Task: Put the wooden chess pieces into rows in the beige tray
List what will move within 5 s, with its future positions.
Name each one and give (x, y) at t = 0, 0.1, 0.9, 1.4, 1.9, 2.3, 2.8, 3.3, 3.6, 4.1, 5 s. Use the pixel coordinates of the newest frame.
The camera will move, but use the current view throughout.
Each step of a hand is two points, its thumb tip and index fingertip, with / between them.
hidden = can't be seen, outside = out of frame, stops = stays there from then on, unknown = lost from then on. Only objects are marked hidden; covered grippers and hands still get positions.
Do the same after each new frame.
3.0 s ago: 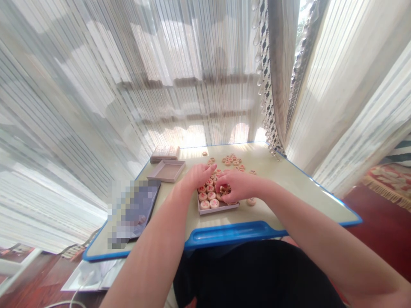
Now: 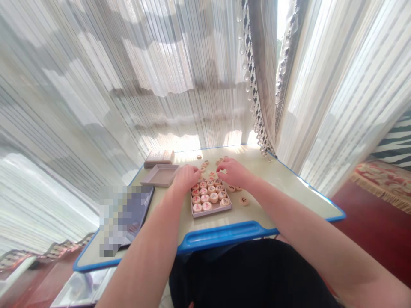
round wooden chess piece: hidden hidden hidden hidden (213, 167) (213, 167) (212, 168) (213, 168) (213, 176) (214, 203) (215, 206)
left hand: (200, 171)/(198, 177) (198, 173)/(197, 175) (194, 173)/(192, 167) (212, 170)/(208, 160) (216, 171)/(216, 168) (216, 170)/(215, 170) (215, 173)/(215, 169) (213, 172)/(215, 169) (206, 171)/(211, 166) (207, 173)/(212, 170) (207, 174)/(211, 173)
right hand: (218, 172)/(217, 173) (218, 173)/(217, 174) (218, 173)/(217, 174) (217, 173)/(212, 166) (217, 169)/(210, 168) (216, 170)/(211, 166) (214, 171)/(211, 168) (213, 172)/(213, 169) (215, 180)/(213, 175) (217, 207)/(212, 203) (220, 210)/(218, 204)

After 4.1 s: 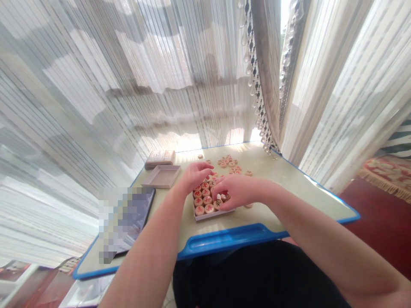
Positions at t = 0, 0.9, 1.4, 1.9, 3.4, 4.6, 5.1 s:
left hand: (210, 173)/(214, 170) (210, 174)/(214, 173) (210, 174)/(214, 174) (211, 175)/(213, 174) (211, 175)/(213, 176) (203, 175)/(210, 171) (200, 177)/(208, 178)
right hand: (221, 209)/(215, 205) (224, 212)/(221, 206) (226, 207)/(222, 207) (224, 207)/(224, 206) (225, 208)/(222, 211) (223, 168)/(221, 168) (218, 172)/(216, 174)

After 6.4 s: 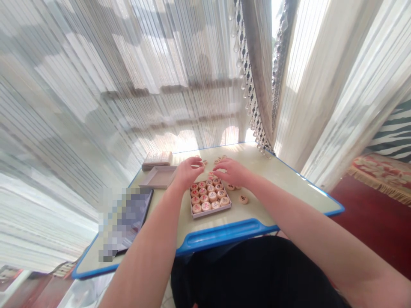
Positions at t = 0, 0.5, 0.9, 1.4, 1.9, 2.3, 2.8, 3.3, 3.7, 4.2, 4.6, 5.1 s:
left hand: (205, 168)/(202, 161) (214, 175)/(213, 168) (215, 172)/(216, 169) (214, 172)/(215, 169) (205, 165)/(207, 164) (206, 166)/(208, 166) (206, 167)/(208, 167) (206, 168)/(208, 168) stops
right hand: (214, 173)/(213, 173) (214, 173)/(210, 170) (215, 173)/(211, 172) (215, 175)/(214, 171) (216, 205)/(210, 203) (218, 208)/(212, 203) (220, 190)/(214, 192) (215, 194)/(209, 195) (216, 193)/(209, 195) (216, 194)/(210, 196) (217, 193)/(210, 196) (216, 202)/(212, 202)

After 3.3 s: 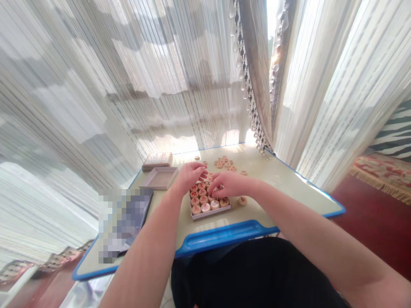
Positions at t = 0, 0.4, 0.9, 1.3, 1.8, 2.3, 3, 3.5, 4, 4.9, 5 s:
right hand: (214, 195)/(209, 197) (216, 194)/(209, 196) (215, 196)/(210, 197) (217, 194)/(209, 198) (216, 204)/(212, 204) (218, 203)/(211, 207) (218, 179)/(212, 178) (216, 203)/(211, 204) (220, 179)/(215, 178) (220, 174)/(216, 171) (219, 175)/(215, 171)

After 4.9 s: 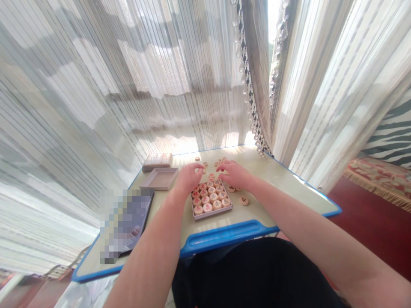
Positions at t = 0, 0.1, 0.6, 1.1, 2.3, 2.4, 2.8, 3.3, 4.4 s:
empty beige cardboard tray: (159, 178) (159, 178) (159, 178) (159, 178) (158, 182) (156, 182) (186, 153) (195, 162) (197, 157)
left hand: (200, 169)/(204, 168) (200, 168)/(204, 168) (196, 168)/(190, 159) (187, 155)/(159, 149) (191, 179)/(185, 178) (188, 173)/(185, 173) (182, 156)/(180, 150) (184, 157)/(189, 157) (189, 157)/(187, 154)
right hand: (221, 175)/(217, 172) (220, 175)/(217, 172) (219, 176)/(217, 175) (197, 175)/(194, 178) (196, 171)/(192, 175) (196, 164)/(192, 167) (194, 163)/(193, 145) (204, 158)/(206, 153) (208, 162)/(214, 147)

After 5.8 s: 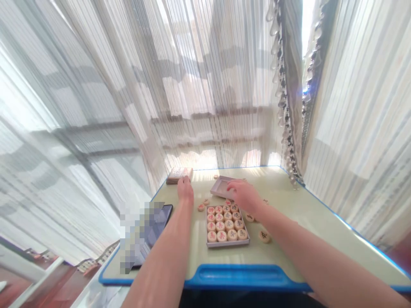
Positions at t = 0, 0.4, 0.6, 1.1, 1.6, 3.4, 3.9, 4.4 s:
empty beige cardboard tray: (226, 188) (206, 186) stops
printed chess box lid: (180, 175) (180, 175) (180, 175) (178, 177) (184, 176) (191, 176) (209, 179) (236, 209)
left hand: (185, 176)/(189, 178) (178, 179)/(180, 178) (173, 182)/(176, 181) (169, 187)/(180, 185) (177, 180)/(183, 181) (184, 176)/(185, 176) unknown
right hand: (236, 191)/(227, 192) (210, 179)/(204, 178) (197, 182)/(194, 171) (188, 186)/(187, 181) (195, 188)/(192, 181) (207, 191)/(207, 179) (224, 176)/(222, 177) unknown

